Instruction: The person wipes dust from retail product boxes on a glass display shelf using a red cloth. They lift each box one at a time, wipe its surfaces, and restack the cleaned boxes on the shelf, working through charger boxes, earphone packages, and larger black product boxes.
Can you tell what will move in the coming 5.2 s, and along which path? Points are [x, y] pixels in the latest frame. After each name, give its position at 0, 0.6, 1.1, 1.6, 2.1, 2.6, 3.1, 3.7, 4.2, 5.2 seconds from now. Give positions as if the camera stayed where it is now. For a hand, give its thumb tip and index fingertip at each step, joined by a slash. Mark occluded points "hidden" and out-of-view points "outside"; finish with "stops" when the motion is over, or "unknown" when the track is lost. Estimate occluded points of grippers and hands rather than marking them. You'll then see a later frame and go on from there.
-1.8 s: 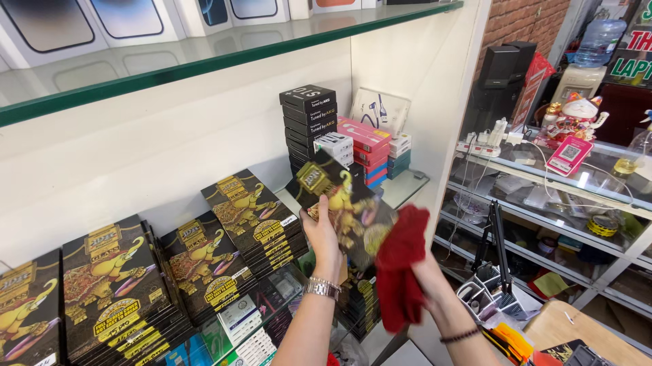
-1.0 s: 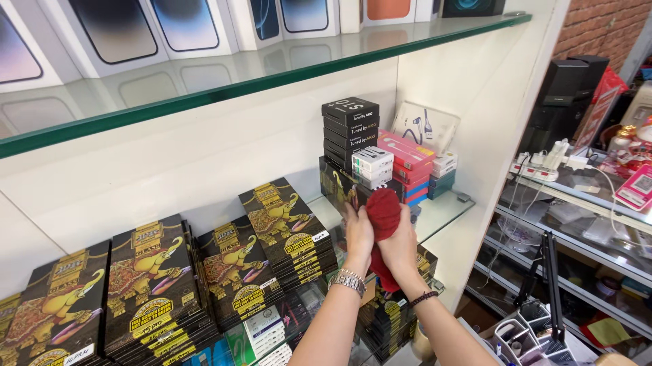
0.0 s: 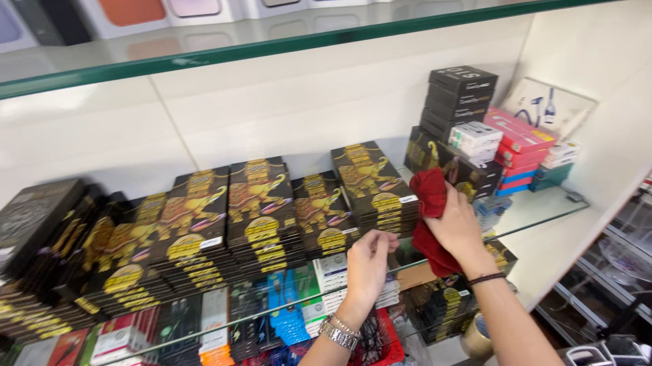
red cloth: [430, 208] [444, 223] stops
short stack of black and gold elephant boxes: [323, 211] [323, 211] [323, 211] [323, 211] [323, 211] [323, 211] [323, 211] [325, 203] [328, 202] [305, 167]
left hand: [385, 235]/[393, 239] [305, 236]/[307, 232] [302, 236]/[268, 210] [293, 239]/[263, 214] [290, 242]/[272, 211] [314, 253]/[276, 207] [306, 251]/[282, 213] [327, 225]/[308, 217] [341, 223]/[309, 216] [324, 199]/[299, 190]
right hand: [422, 209]/[446, 182] [362, 197]/[360, 186] [289, 186]/[300, 181] [284, 190]/[292, 186] [326, 252]/[313, 214] [325, 244]/[322, 233] [322, 246]/[315, 239] [358, 251]/[355, 226] [358, 250]/[359, 222] [360, 213]/[357, 194]

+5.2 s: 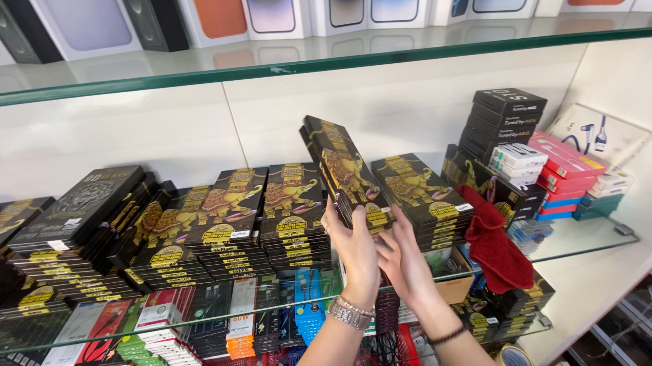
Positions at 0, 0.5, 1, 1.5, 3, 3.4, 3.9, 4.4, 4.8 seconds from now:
red cloth: [493, 244] [493, 244] [493, 244] [493, 244] [443, 241] [523, 267] [543, 234] [502, 235] [514, 262]
short stack of black and gold elephant boxes: [346, 175] [273, 194] [268, 202] stops
tall stack of black and gold elephant boxes: [423, 201] [423, 201] [421, 205] [409, 209] [365, 223] stops
black and gold elephant box: [420, 188] [420, 188] [419, 188] [408, 196] [397, 210] [451, 241] [467, 306] [468, 301] [467, 286]
left hand: [359, 209]/[335, 198] [361, 239]/[361, 227] [412, 205]/[385, 214] [403, 218]/[392, 209] [396, 241]/[368, 218] [438, 217]/[456, 219] [463, 276]/[468, 269] [461, 261]/[468, 249] [452, 240]/[466, 242]
right hand: [393, 227]/[391, 208] [327, 177]/[333, 171] [475, 172]/[470, 168] [417, 199]/[418, 212] [442, 224]/[433, 210] [504, 276]/[530, 250] [518, 228]/[546, 215] [497, 238]/[530, 220] [501, 244]/[530, 229]

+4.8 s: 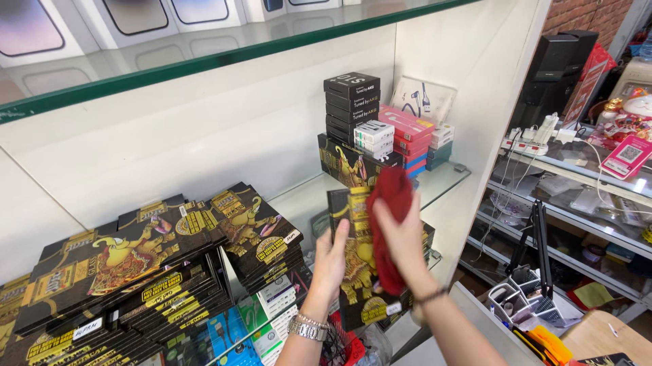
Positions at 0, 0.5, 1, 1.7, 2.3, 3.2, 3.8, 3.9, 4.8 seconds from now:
red cloth: [389, 219] [373, 244] [434, 263] [426, 250] [409, 242] [370, 240] [401, 220] [390, 216] [376, 222]
black and gold elephant box: [362, 254] [341, 220] [333, 194] [326, 189] stops
black and gold elephant box: [253, 225] [253, 225] [253, 225] [253, 225] [253, 225] [317, 213] [384, 269] [386, 278] [353, 216]
left hand: [339, 218]/[352, 214] [318, 208]/[332, 204] [310, 184]/[300, 186] [364, 169]/[339, 157] [372, 199]/[348, 173] [301, 206]/[259, 193] [382, 249]/[383, 247] [386, 256]/[386, 253] [330, 211]/[348, 203]
right hand: [376, 207]/[393, 186] [373, 252]/[385, 225] [433, 241]/[433, 229] [429, 228]/[426, 221] [418, 212]/[407, 209] [360, 224]/[353, 209] [386, 216]/[397, 189] [384, 220]/[396, 192] [369, 232]/[388, 204]

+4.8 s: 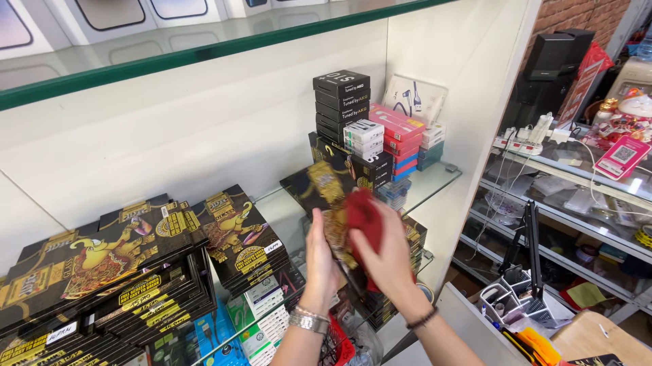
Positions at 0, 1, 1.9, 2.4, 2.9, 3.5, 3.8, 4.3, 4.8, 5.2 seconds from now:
red cloth: [363, 224] [388, 225] [328, 234] [353, 238] [357, 222] [375, 222] [369, 238] [351, 235] [371, 251] [367, 221]
black and gold elephant box: [336, 219] [315, 191] [290, 185] stops
black and gold elephant box: [238, 230] [238, 230] [236, 220] [301, 224] [352, 277] [362, 281] [339, 223] [334, 214] [324, 214] [322, 214]
left hand: [317, 212]/[336, 204] [315, 195]/[289, 187] [281, 259]/[263, 219] [278, 219]/[240, 205] [336, 230]/[345, 222] [360, 263]/[363, 252] [339, 232]/[341, 223] [329, 216]/[342, 211] [307, 203]/[321, 208] [302, 205]/[322, 200]
right hand: [357, 233]/[377, 205] [389, 201]/[395, 188] [330, 201]/[323, 197] [337, 229]/[334, 205] [338, 232]/[351, 193] [366, 200]/[374, 179] [367, 212]/[387, 199] [339, 224]/[358, 189] [354, 227]/[370, 199] [354, 224]/[371, 191]

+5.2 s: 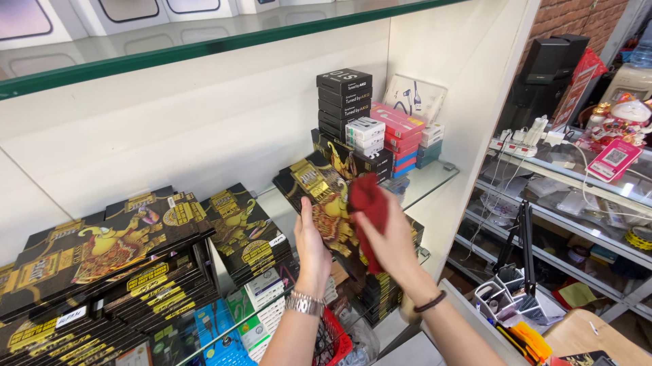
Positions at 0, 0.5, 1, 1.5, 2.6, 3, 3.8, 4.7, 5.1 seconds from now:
red cloth: [368, 216] [397, 225] [403, 245] [388, 238] [327, 246] [356, 235] [404, 196] [412, 239] [363, 220]
black and gold elephant box: [324, 208] [352, 225] [339, 207] [322, 184] [317, 178] stops
black and gold elephant box: [243, 227] [243, 227] [243, 227] [243, 227] [276, 222] [314, 197] [387, 247] [366, 227] [333, 193]
left hand: [305, 199]/[324, 196] [318, 196]/[327, 195] [323, 207]/[303, 209] [313, 183]/[290, 183] [295, 247]/[258, 209] [301, 198]/[322, 194] [386, 247]/[387, 235] [341, 214]/[345, 207] [319, 207]/[329, 197]
right hand: [356, 218]/[373, 187] [393, 200]/[388, 188] [393, 222]/[390, 213] [387, 212]/[387, 203] [304, 232]/[308, 202] [326, 257]/[338, 211] [400, 176]/[408, 160] [395, 204]/[370, 205] [336, 218]/[354, 187]

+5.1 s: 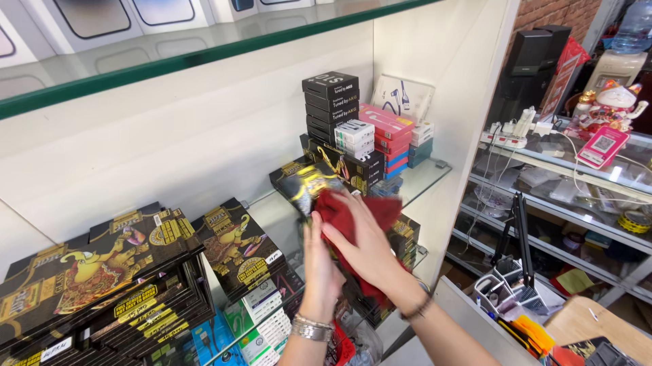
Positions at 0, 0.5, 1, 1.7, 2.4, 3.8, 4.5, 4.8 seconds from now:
red cloth: [357, 224] [390, 240] [362, 247] [325, 254] [316, 256] [377, 254] [346, 228] [368, 234]
black and gold elephant box: [321, 203] [313, 204] [317, 182] [276, 183] [276, 183] [276, 183] [276, 183] hidden
black and gold elephant box: [235, 242] [235, 242] [235, 242] [235, 242] [289, 235] [329, 227] [305, 222] [300, 186]
left hand: [311, 213]/[321, 201] [278, 196]/[277, 196] [298, 181]/[274, 181] [297, 257]/[274, 221] [275, 236]/[274, 220] [321, 220]/[295, 199] [305, 231]/[311, 221] [308, 212]/[268, 197]
right hand: [329, 223]/[346, 190] [388, 221]/[395, 204] [355, 229]/[356, 207] [326, 218]/[317, 217] [306, 277]/[310, 229] [366, 231]/[369, 216] [325, 220]/[336, 200] [349, 233]/[355, 208]

